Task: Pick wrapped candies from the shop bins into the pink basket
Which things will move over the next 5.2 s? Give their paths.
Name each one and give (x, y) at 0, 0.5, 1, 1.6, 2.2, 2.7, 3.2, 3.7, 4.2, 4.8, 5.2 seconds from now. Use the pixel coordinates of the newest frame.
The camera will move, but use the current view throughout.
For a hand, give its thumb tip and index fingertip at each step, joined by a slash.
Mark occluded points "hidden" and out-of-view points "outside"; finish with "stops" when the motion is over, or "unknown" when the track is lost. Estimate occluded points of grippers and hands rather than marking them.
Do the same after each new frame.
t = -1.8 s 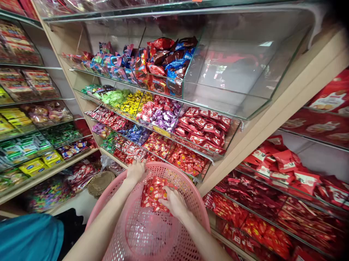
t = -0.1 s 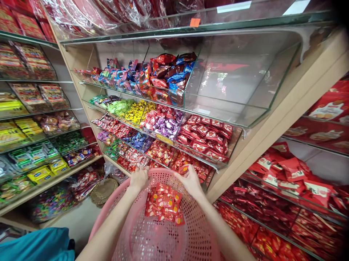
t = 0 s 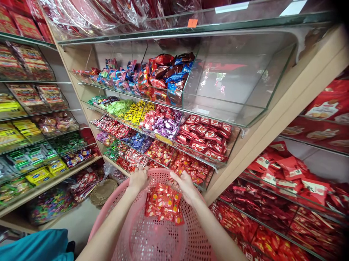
red candy packet: (181, 172) (169, 187) (169, 187) (173, 187) (172, 191) hidden hidden hidden hidden hidden hidden
right hand: (173, 173)/(176, 175) (173, 182)/(175, 183) (175, 182)/(175, 183) (177, 183)/(179, 189) (182, 189)/(184, 189) (159, 191)/(159, 184) (163, 182)/(161, 184) (168, 176)/(171, 177) (175, 182)/(173, 183) (176, 188)/(172, 182) (176, 189)/(172, 186)

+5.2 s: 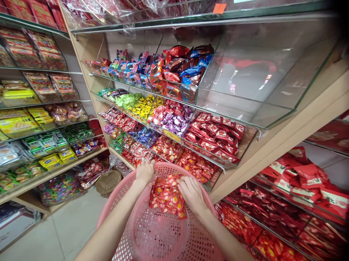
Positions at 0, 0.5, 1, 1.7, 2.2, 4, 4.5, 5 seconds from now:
pink plastic basket: (158, 218) (161, 216) (170, 209) (171, 235) (172, 234) (27, 235) (69, 166) (87, 143)
pile of red candy packets: (167, 196) (170, 194) (170, 188) (172, 205) (174, 203) (51, 209) (81, 156) (98, 139)
left hand: (158, 170)/(154, 162) (160, 166)/(153, 164) (150, 167)/(141, 174) (151, 179)/(141, 189) (149, 179)/(138, 189) (0, 194)/outside (60, 137)/(50, 145) (87, 122)/(79, 127)
right hand: (181, 185)/(177, 183) (185, 181)/(182, 179) (180, 173)/(178, 171) (184, 187)/(177, 184) (188, 187)/(179, 182) unknown

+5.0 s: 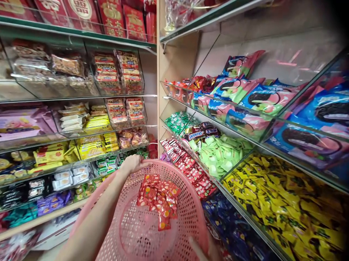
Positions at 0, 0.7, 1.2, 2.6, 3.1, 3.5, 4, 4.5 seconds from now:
pink plastic basket: (145, 219) (143, 185) (145, 181) (144, 211) (143, 205) (147, 201) (145, 201) (140, 205)
pile of red candy packets: (159, 199) (155, 175) (155, 174) (155, 192) (157, 182) (160, 180) (157, 185) (140, 188)
left hand: (150, 164)/(140, 166) (156, 147)/(148, 147) (165, 149)/(158, 149) (154, 171)/(156, 160) (162, 212)/(174, 214) (169, 207)/(181, 206) (164, 206)/(178, 195) (157, 154)/(160, 153)
right hand: (194, 233)/(198, 214) (172, 172)/(168, 170) (168, 175)/(169, 173) (180, 260)/(182, 238) (178, 259)/(177, 240) (181, 257)/(180, 241) (181, 245)/(182, 224) (187, 212)/(180, 196)

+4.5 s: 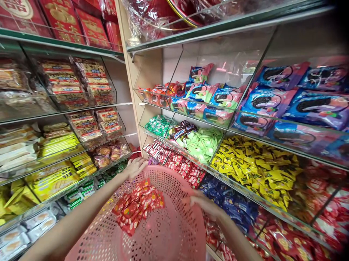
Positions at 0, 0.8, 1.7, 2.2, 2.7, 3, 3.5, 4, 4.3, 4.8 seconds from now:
pink plastic basket: (145, 221) (154, 212) (151, 223) (153, 226) (152, 223) (153, 217) (152, 216) (153, 220) (154, 219) (153, 223)
pile of red candy packets: (137, 204) (147, 207) (150, 206) (151, 208) (152, 209) (153, 207) (153, 208) (154, 213) (155, 210) (155, 208)
light green wrapped candy: hidden hidden hidden hidden (178, 204) (177, 206) (178, 207) (179, 213) (179, 210) (180, 209)
left hand: (147, 162)/(148, 161) (165, 166)/(155, 171) (171, 167)/(159, 171) (174, 169)/(163, 172) (176, 170)/(164, 173) (175, 168)/(164, 171) (174, 169)/(163, 174) (175, 173)/(166, 177) (176, 171)/(166, 176) (176, 170)/(165, 174)
right hand: (192, 204)/(181, 193) (202, 182)/(198, 179) (180, 184)/(179, 187) unknown

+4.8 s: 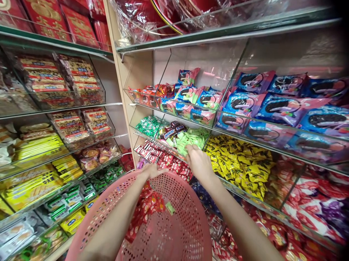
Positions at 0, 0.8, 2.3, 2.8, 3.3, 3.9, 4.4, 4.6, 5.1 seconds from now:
pink plastic basket: (143, 225) (144, 226) (144, 216) (144, 221) (143, 220) (143, 218) (142, 219) (142, 220) (141, 223)
light green wrapped candy: hidden hidden (173, 135) (170, 169) (167, 200) stops
light green wrapped candy: hidden hidden hidden hidden hidden hidden (181, 143) (181, 140) (162, 193)
right hand: (190, 153)/(187, 150) (174, 197)/(172, 198) (171, 137)/(171, 140) unknown

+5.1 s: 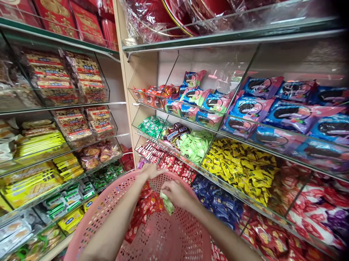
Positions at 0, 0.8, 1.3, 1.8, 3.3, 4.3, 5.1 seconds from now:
right hand: (164, 188)/(162, 192) (168, 206)/(166, 199) (163, 219)/(159, 199) (165, 220)/(164, 208) (151, 199)/(152, 191) (165, 193)/(166, 190) (160, 190)/(161, 186)

